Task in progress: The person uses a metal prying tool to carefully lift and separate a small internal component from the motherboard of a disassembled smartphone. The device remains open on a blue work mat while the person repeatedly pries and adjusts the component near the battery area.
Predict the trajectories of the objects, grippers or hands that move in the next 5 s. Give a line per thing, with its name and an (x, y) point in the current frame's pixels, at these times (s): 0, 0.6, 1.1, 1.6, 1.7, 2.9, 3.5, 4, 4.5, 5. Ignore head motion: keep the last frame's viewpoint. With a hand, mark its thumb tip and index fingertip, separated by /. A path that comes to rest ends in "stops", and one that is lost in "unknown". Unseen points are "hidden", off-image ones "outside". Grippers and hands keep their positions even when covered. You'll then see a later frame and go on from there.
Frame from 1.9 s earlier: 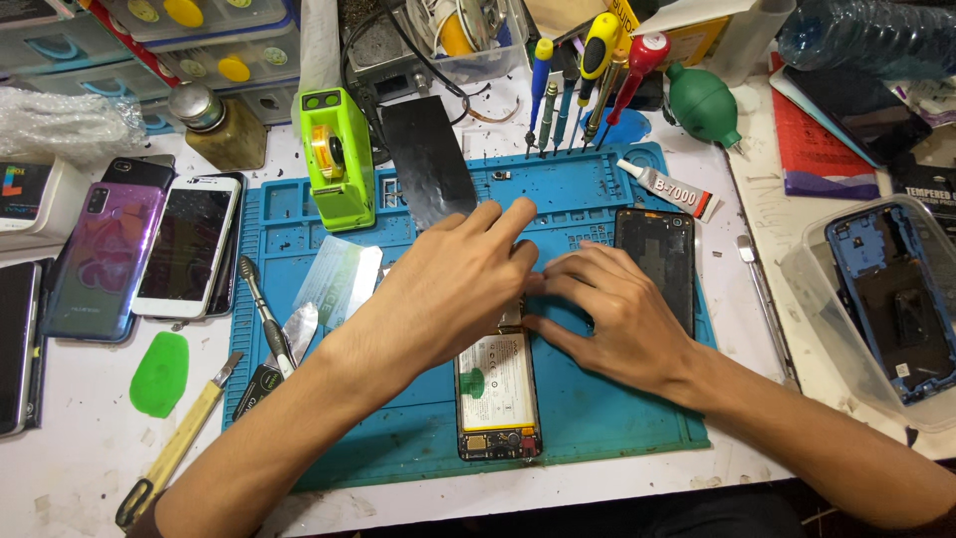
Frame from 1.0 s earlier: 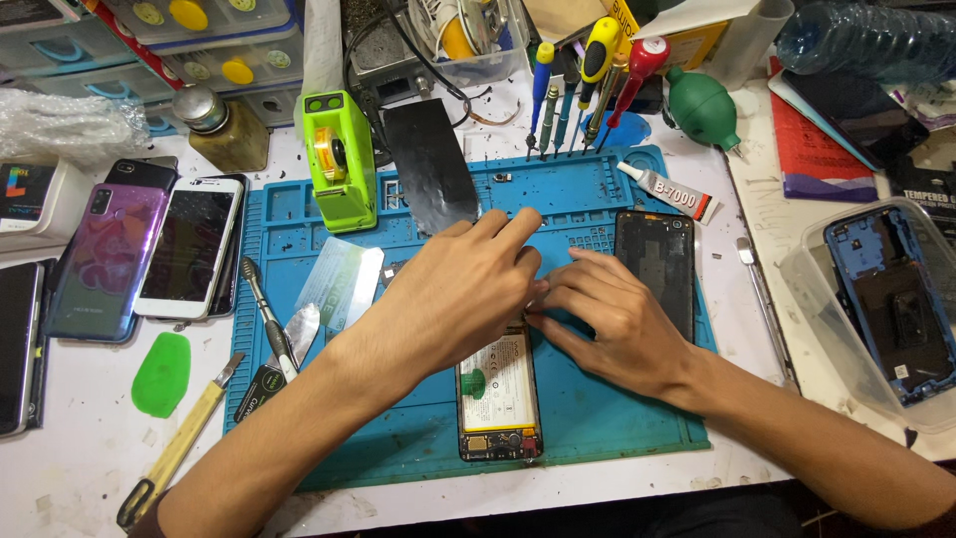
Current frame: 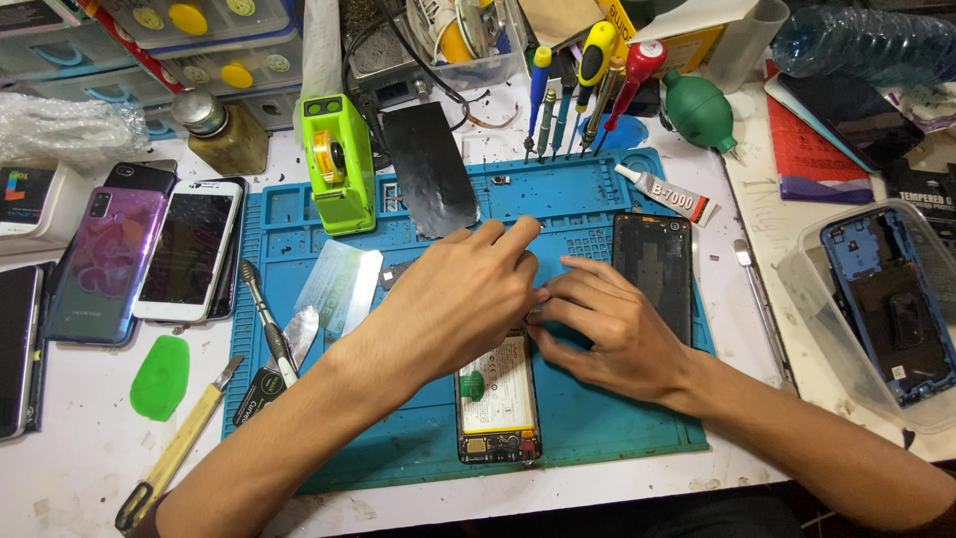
left hand: (540, 294)/(513, 281) (532, 292)/(505, 281) (537, 291)/(503, 280) (535, 291)/(501, 280) (536, 292)/(502, 280) (534, 285)/(499, 274) (533, 282)/(495, 272) (536, 284)/(500, 274) (526, 287)/(499, 269) (508, 273)/(499, 266)

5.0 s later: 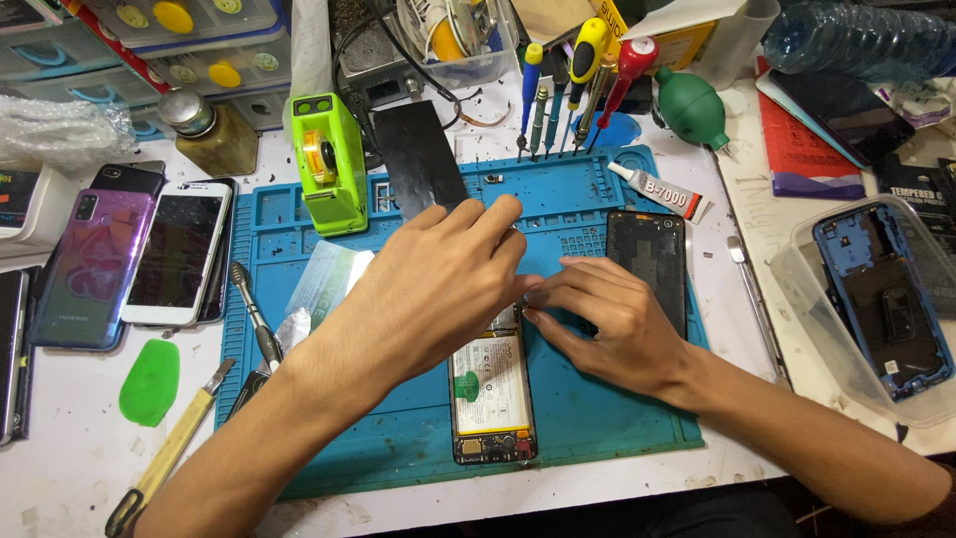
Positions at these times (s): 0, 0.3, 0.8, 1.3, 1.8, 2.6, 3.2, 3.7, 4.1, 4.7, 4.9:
left hand: (501, 273)/(491, 266) (531, 272)/(492, 266) (529, 274)/(494, 258) (529, 271)/(493, 264) (518, 275)/(499, 267) (522, 271)/(494, 261) (531, 274)/(495, 264) (500, 272)/(500, 267) (526, 283)/(500, 267) (531, 286)/(507, 271) (512, 276)/(497, 268)

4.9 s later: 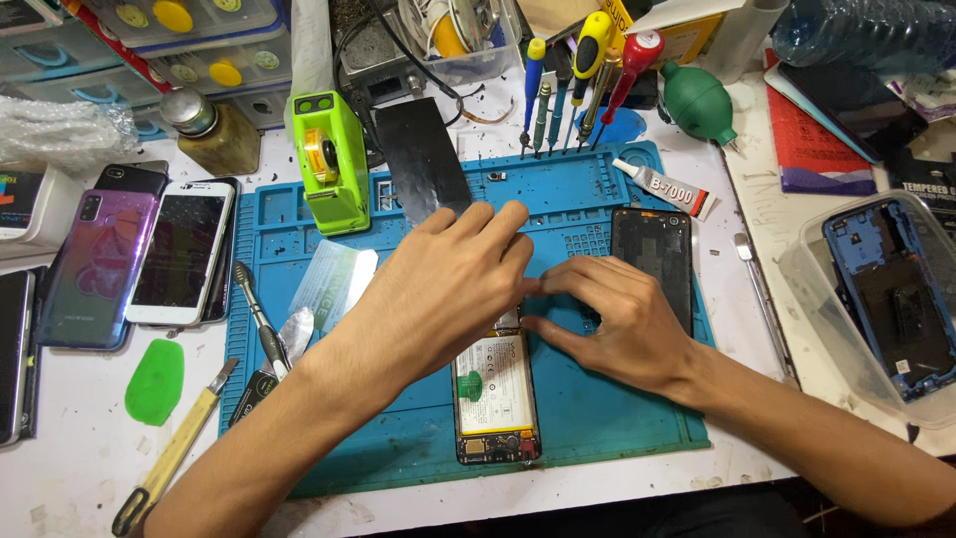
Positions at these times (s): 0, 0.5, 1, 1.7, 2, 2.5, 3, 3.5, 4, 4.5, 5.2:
left hand: (514, 275)/(500, 267) (499, 269)/(497, 264) (491, 272)/(515, 267) (512, 284)/(527, 277) (531, 266)/(499, 260) (510, 287)/(529, 275) (532, 260)/(498, 259) (510, 282)/(522, 279) (544, 284)/(517, 265) (515, 275)/(518, 271) (503, 288)/(530, 272)
right hand: (524, 318)/(538, 293) (520, 327)/(535, 308) (519, 333)/(536, 309) (520, 348)/(540, 303) stops

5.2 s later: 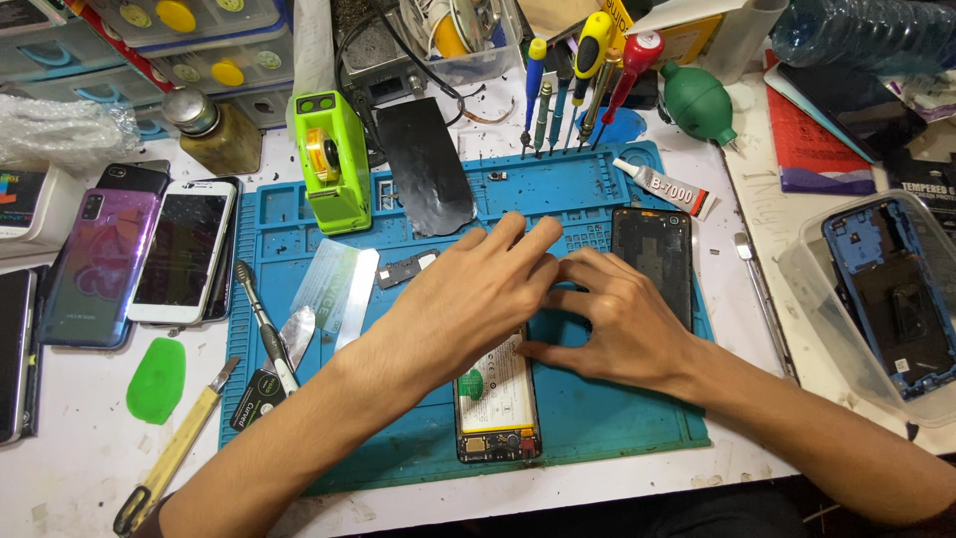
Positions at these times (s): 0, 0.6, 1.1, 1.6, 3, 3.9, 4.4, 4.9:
left hand: (504, 287)/(531, 271) (517, 271)/(521, 271) (508, 282)/(527, 270) (495, 262)/(502, 262) (522, 266)/(496, 256) (505, 289)/(525, 270) (496, 281)/(524, 274) (492, 286)/(520, 279)
right hand: (523, 346)/(534, 302) (522, 348)/(533, 305) (521, 349)/(534, 303) (520, 348)/(529, 307) (520, 349)/(529, 306) (522, 337)/(537, 299) (536, 307)/(541, 293) (536, 309)/(538, 297)

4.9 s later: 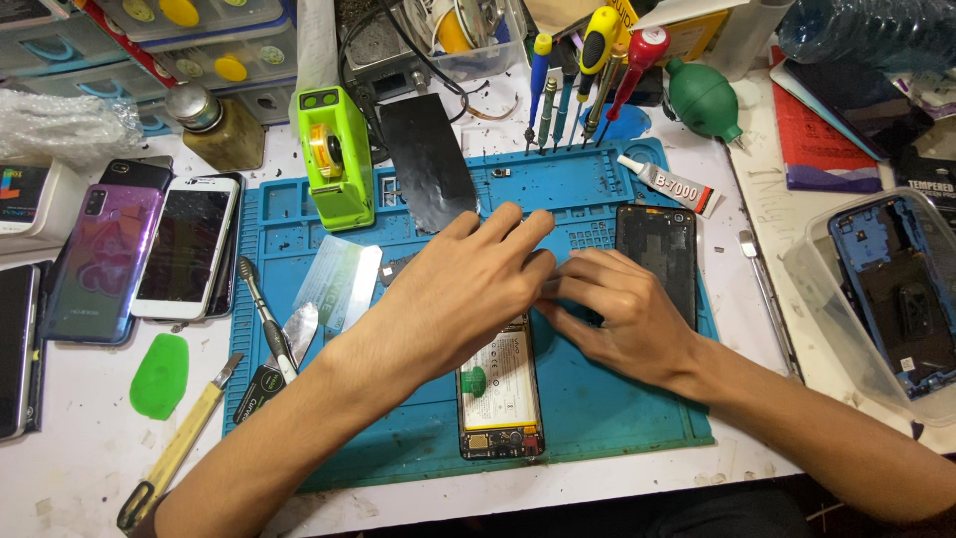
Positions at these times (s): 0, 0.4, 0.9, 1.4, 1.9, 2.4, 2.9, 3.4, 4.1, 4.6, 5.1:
left hand: (495, 283)/(524, 276) (521, 278)/(514, 269) (522, 272)/(515, 266) (511, 266)/(513, 266) (496, 262)/(506, 260) (512, 270)/(482, 270) (499, 283)/(504, 274) (498, 297)/(508, 284) (493, 310)/(530, 286) (507, 304)/(513, 287) (526, 310)/(523, 284)
right hand: (539, 305)/(542, 294) (541, 304)/(540, 298) (537, 301)/(540, 296) (540, 298)/(543, 293) (542, 293)/(539, 287) (538, 299)/(538, 296) (531, 312)/(534, 304) (534, 347)/(524, 293) (530, 354)/(531, 297) stops

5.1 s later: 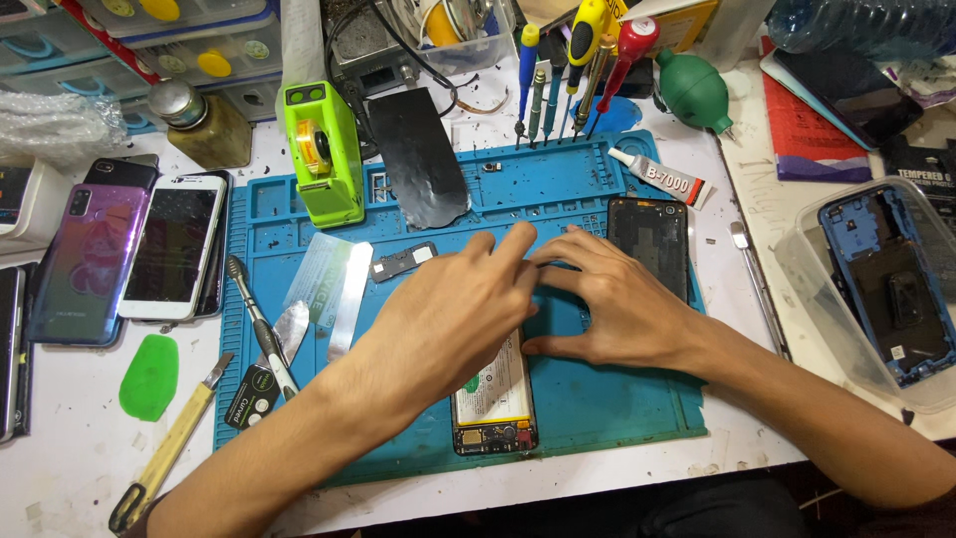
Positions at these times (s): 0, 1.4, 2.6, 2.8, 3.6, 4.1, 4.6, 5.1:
left hand: (520, 304)/(517, 278) (500, 303)/(524, 294) (549, 296)/(508, 278) (504, 291)/(516, 283) (493, 322)/(531, 295) (508, 308)/(527, 296) (506, 304)/(522, 293) (486, 288)/(499, 281)

